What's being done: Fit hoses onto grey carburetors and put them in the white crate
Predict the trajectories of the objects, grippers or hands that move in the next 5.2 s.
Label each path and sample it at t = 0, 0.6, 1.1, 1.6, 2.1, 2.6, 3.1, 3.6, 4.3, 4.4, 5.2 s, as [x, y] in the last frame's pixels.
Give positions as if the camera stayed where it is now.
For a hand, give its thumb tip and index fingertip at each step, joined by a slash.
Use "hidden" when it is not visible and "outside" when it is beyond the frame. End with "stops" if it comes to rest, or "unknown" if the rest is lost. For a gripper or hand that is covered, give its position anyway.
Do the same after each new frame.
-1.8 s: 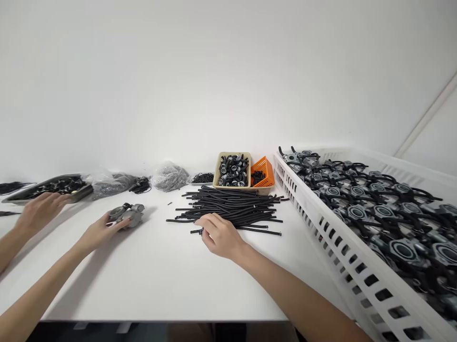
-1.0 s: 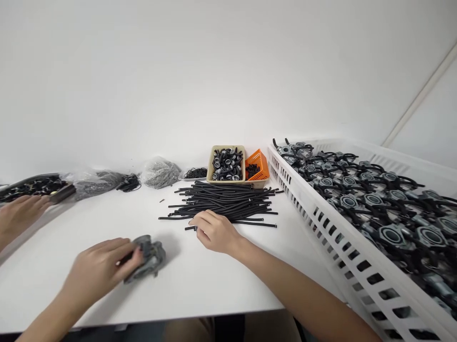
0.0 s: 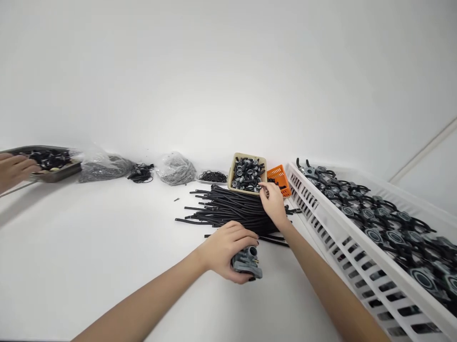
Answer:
grey carburetor: [246, 261] [244, 254] [243, 250] [241, 244] stops
metal cap with curved black hose: hidden [258, 182] [260, 212] [251, 221] [252, 222] [250, 220] [248, 219] [249, 221] [250, 220] [249, 219] [252, 222]
left hand: [251, 279]/[260, 249] [246, 271]/[252, 243] [247, 262]/[252, 238] [245, 251]/[245, 233] [245, 244]/[247, 229] [244, 244]/[245, 231] [243, 245]/[243, 232] [243, 246]/[244, 227] [242, 248]/[244, 229] [241, 247]/[244, 229] [242, 244]/[243, 230]
right hand: [262, 189]/[258, 184] [258, 181]/[255, 180] [262, 202]/[260, 207] [259, 214]/[260, 217] [261, 218]/[261, 217] [248, 219]/[249, 212] [244, 221]/[245, 213] [257, 229]/[247, 215] [253, 233]/[246, 215] [251, 232]/[244, 216] [249, 229]/[244, 224]

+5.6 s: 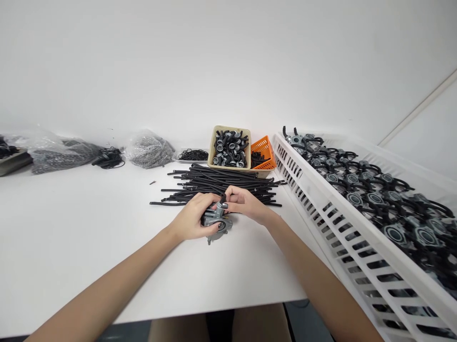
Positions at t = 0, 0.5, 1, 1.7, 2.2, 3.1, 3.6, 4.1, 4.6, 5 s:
right hand: [221, 207]/[229, 202] [220, 210]/[225, 200] [218, 211]/[218, 203] [218, 205]/[225, 201] [220, 207]/[230, 201] [221, 206]/[229, 200] [221, 205]/[226, 199] [219, 208]/[223, 201] [219, 209]/[229, 201] [218, 208]/[221, 200]

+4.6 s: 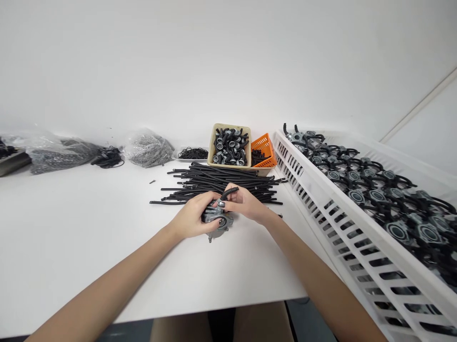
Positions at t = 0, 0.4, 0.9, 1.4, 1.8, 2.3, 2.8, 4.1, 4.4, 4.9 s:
right hand: [219, 208]/[229, 200] [219, 206]/[221, 198] [217, 205]/[219, 199] [216, 207]/[221, 199] [217, 206]/[219, 199] [219, 208]/[215, 201] stops

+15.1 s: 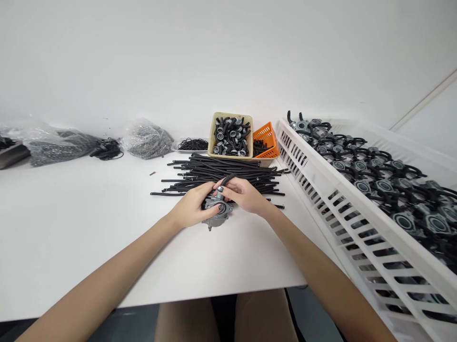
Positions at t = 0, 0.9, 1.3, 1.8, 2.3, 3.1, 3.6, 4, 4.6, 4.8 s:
left hand: [220, 204]/[216, 198] [221, 204]/[217, 198] [221, 205]/[217, 197] [221, 205]/[217, 197] [220, 204]/[216, 199] [221, 204]/[217, 198] [221, 204]/[216, 198] [220, 204]/[216, 198] [219, 205]/[220, 191] [220, 206]/[221, 187]

